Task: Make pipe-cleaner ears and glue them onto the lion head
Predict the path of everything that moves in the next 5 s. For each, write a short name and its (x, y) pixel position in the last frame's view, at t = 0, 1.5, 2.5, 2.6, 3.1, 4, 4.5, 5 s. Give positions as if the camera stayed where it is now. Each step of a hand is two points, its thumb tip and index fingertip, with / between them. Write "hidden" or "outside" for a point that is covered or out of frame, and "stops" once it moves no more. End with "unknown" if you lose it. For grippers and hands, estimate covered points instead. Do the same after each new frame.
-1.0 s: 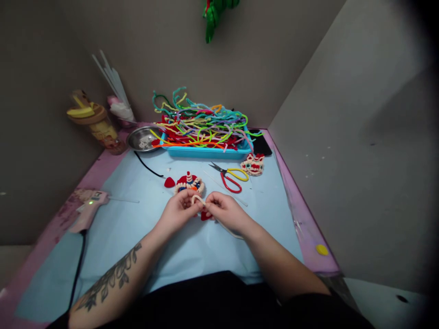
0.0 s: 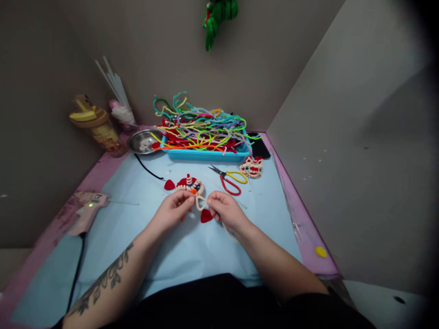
cream pipe cleaner with a loop: (202, 202) (194, 184) (205, 143) (207, 145) (206, 158) (206, 158) (208, 159) (207, 147)
left hand: (197, 198)/(195, 202) (201, 185)/(196, 196) (203, 153)/(202, 161) (204, 154)/(202, 162) (211, 159)/(203, 165) (205, 155)/(201, 164) (212, 156)/(202, 167) (210, 156)/(208, 164)
right hand: (207, 201)/(209, 205) (202, 187)/(205, 191) (207, 153)/(208, 155) (207, 153)/(208, 156) (213, 156)/(209, 163) (207, 156)/(211, 161) (215, 162)/(208, 163) (212, 154)/(212, 159)

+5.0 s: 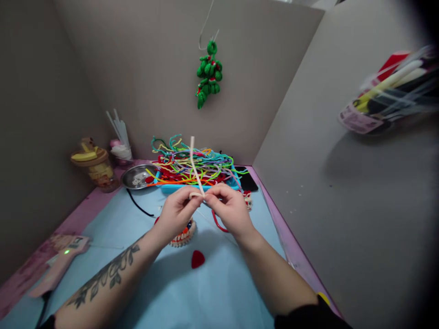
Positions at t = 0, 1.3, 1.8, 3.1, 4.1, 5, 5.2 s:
cream pipe cleaner with a loop: (200, 188) (204, 187) (186, 175) (183, 179) (182, 178) (201, 198) (202, 198)
red and yellow scissors: (217, 220) (217, 220) (218, 214) (202, 206) (205, 210) (208, 214) (208, 214)
left hand: (202, 197)/(201, 204) (202, 192)/(196, 202) (190, 182)/(184, 186) (185, 183)/(180, 181) (186, 183)/(179, 180) (201, 197)/(199, 203) (200, 197)/(197, 202)
right hand: (205, 195)/(205, 200) (202, 190)/(203, 192) (222, 217)/(222, 212) (201, 201)/(200, 209) (205, 211)/(208, 209) (204, 199)/(208, 205) (205, 199)/(208, 204)

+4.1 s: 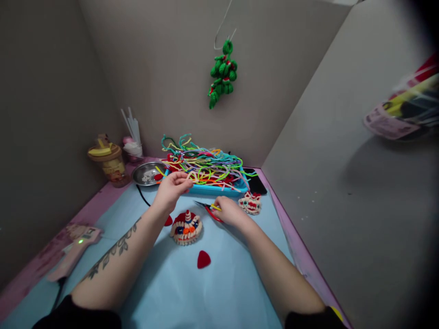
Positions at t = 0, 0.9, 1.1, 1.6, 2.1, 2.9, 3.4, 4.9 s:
cream pipe cleaner with a loop: (191, 177) (210, 198) (210, 198) (209, 194) (212, 193) (208, 191) (213, 192) (214, 191)
left hand: (195, 182)/(188, 179) (211, 197)/(208, 202) (209, 197)/(206, 201) (209, 194)/(204, 200) (211, 197)/(206, 202) (208, 195)/(204, 198) (211, 194)/(210, 198) (206, 200)/(210, 195)
right hand: (212, 212)/(215, 209) (213, 199)/(216, 205) (213, 199)/(217, 205) (214, 195)/(219, 202) (216, 192)/(215, 197) (214, 194)/(214, 192) (223, 194)/(221, 199) (223, 196)/(218, 199)

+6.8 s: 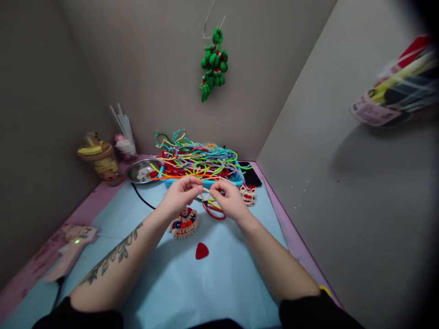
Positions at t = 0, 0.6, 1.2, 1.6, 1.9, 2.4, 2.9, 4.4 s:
left hand: (205, 187)/(203, 185) (206, 186)/(200, 194) (207, 186)/(201, 193) (207, 185)/(201, 194) (208, 188)/(206, 191) (209, 189)/(204, 197) (207, 188)/(201, 194) (206, 189)/(202, 193)
right hand: (211, 190)/(212, 195) (209, 192)/(211, 196) (210, 186)/(213, 192) (209, 187)/(210, 186) (209, 187)/(211, 190) (207, 189)/(208, 195) (209, 186)/(212, 191) (206, 192)/(210, 197)

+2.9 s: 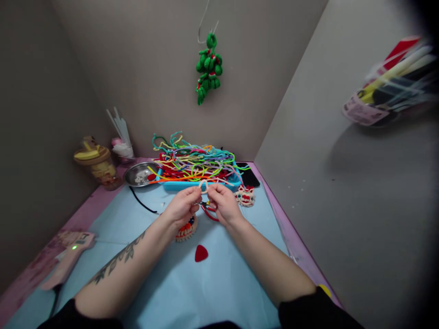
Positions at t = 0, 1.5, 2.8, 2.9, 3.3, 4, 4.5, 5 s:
cream pipe cleaner with a loop: (204, 186) (202, 193) (204, 187) (204, 185) (204, 186) (218, 228) (217, 236) (210, 238)
red pipe-cleaner ear: (201, 253) (201, 253) (201, 253) (201, 253) (201, 253) (205, 256) (206, 238) (205, 236)
left hand: (205, 190)/(199, 197) (203, 191)/(200, 195) (206, 190)/(200, 195) (206, 190)/(202, 195) (207, 191)/(204, 195) (203, 260)/(202, 254) (208, 237)/(207, 220) (201, 234)/(203, 233)
right hand: (207, 188)/(209, 193) (203, 194)/(207, 199) (208, 187)/(208, 193) (206, 188)/(207, 194) (206, 188)/(207, 193) (221, 229)/(223, 232) (220, 236)/(221, 239) (213, 240)/(215, 241)

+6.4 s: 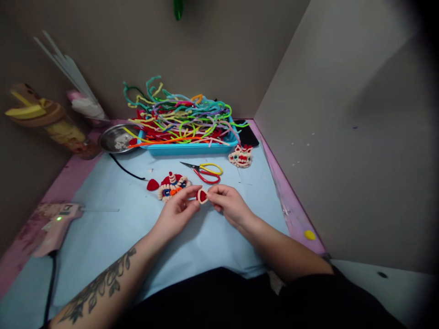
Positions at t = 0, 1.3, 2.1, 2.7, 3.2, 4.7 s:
right hand: (206, 195)/(211, 199) (205, 195)/(209, 200) (206, 193)/(209, 193) (200, 201)/(200, 198) (206, 193)/(208, 197) (205, 193)/(210, 197)

